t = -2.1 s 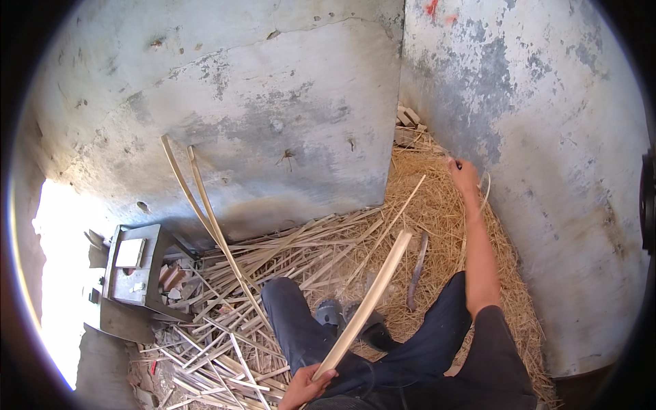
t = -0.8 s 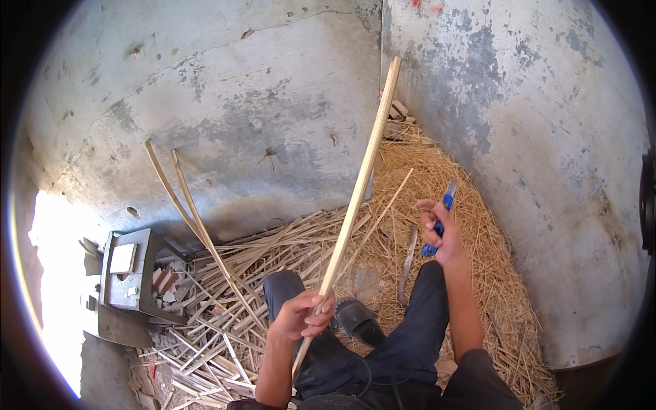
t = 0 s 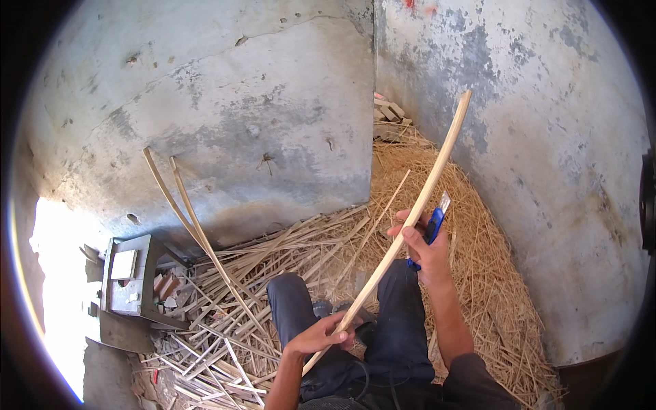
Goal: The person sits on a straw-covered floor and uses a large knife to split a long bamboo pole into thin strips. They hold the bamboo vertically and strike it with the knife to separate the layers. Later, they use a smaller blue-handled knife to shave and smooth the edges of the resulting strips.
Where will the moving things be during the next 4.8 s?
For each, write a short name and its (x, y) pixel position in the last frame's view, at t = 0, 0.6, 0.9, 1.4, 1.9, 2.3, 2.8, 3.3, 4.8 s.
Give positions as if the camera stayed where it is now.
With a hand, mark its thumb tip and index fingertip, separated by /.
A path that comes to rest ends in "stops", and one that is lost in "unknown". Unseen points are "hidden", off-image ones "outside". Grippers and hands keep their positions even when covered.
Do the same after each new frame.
wide bamboo strip: (398, 244) (389, 217) (389, 219) (389, 220) (384, 223) (382, 249) (381, 231) (385, 231) (347, 295)
blue-handled utility knife: (433, 228) (388, 279) (378, 288) (376, 288) (372, 288) (416, 239) (372, 294) (377, 287) (466, 192)
left hand: (348, 330)/(361, 321) (351, 309)/(344, 314) (357, 306)/(345, 308) (355, 306)/(346, 308) (352, 310)/(338, 316) (348, 328)/(333, 335) (350, 316)/(334, 321) (354, 316)/(336, 317) (308, 365)/(300, 367)
right hand: (405, 228)/(401, 213) (381, 285)/(388, 271) (368, 298)/(381, 282) (367, 298)/(381, 282) (364, 297)/(378, 281) (406, 243)/(415, 237) (363, 300)/(376, 287) (367, 295)/(377, 283) (457, 183)/(459, 193)

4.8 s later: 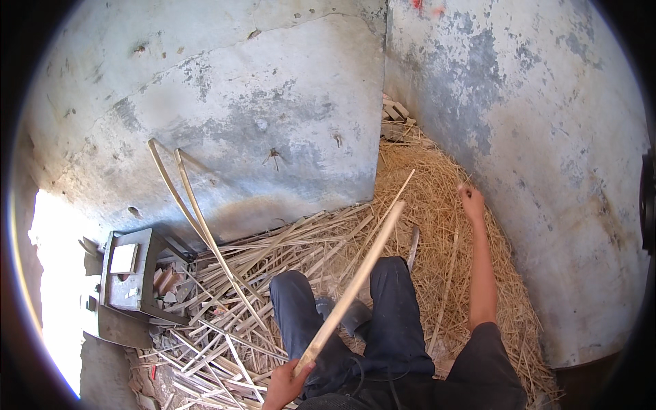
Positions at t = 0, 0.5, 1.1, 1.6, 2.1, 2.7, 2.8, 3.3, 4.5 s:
wide bamboo strip: (352, 292) (373, 225) (392, 215) (389, 217) (379, 224) (370, 246) (369, 250) (375, 267) (390, 210)
blue-handled utility knife: (468, 193) (402, 258) (378, 284) (383, 273) (382, 266) (401, 233) (405, 224) (435, 183) (385, 277)
left hand: (312, 363)/(304, 365) (335, 310)/(340, 326) (355, 300)/(353, 307) (351, 303)/(348, 311) (342, 312)/(334, 324) (334, 327)/(326, 339) (332, 330)/(325, 344) (330, 352)/(324, 361) (363, 308)/(349, 306)
right hand: (460, 184)/(461, 194) (393, 258)/(396, 250) (370, 289)/(380, 278) (375, 279)/(384, 269) (373, 272)/(381, 261) (391, 235)/(397, 227) (395, 227)/(401, 221) (426, 181)/(428, 179) (375, 286)/(384, 272)

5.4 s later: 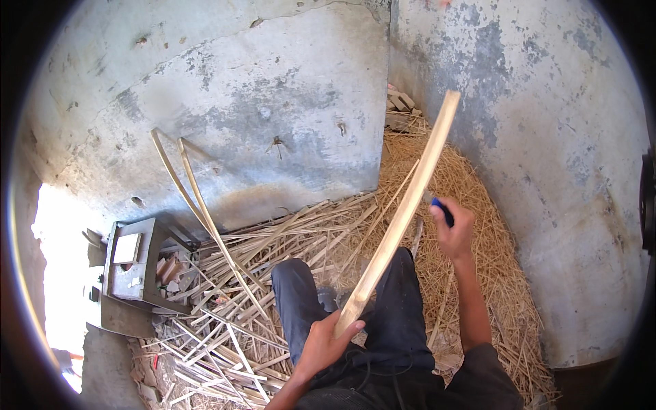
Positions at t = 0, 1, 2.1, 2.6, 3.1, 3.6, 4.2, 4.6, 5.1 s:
wide bamboo strip: (398, 228) (413, 191) (399, 193) (381, 228) (367, 231) (335, 270) (409, 203) (417, 205) (419, 182)
blue-handled utility knife: (440, 207) (385, 275) (379, 268) (405, 222) (413, 161) (482, 163) (423, 235) (428, 236) (394, 278)
left hand: (361, 322)/(350, 322) (359, 295)/(357, 274) (352, 296)/(348, 274) (339, 317)/(336, 297) (325, 334)/(321, 317) (305, 344)/(309, 354) (349, 284)/(364, 305) (359, 288)/(379, 300) (366, 288)/(363, 293)
right hand: (430, 208)/(434, 207) (376, 284)/(385, 270) (374, 272)/(385, 258) (396, 225)/(405, 216) (406, 159)/(411, 159) (472, 157)/(476, 163) (399, 237)/(397, 221) (396, 240)/(394, 227) (382, 286)/(393, 270)

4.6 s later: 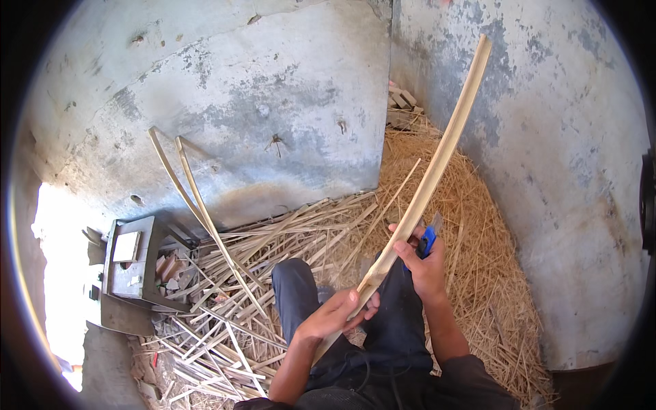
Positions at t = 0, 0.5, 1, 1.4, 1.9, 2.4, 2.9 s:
wide bamboo strip: (417, 207) (419, 184) (417, 188) (416, 188) (409, 198) (396, 240) (388, 259)
blue-handled utility knife: (427, 239) (392, 281) (384, 282) (384, 280) (393, 267) (453, 183) (496, 160)
left hand: (357, 291)/(377, 303) (364, 292)/(361, 296) (369, 291)/(355, 290) (367, 291)/(349, 289) (356, 298)/(340, 298) (340, 331)/(328, 335) (324, 341)/(314, 344)
right hand: (395, 242)/(393, 229) (380, 290)/(391, 273) (374, 290)/(388, 274) (374, 288)/(389, 273) (383, 272)/(395, 259) (442, 181)/(447, 179) (484, 152)/(487, 157)

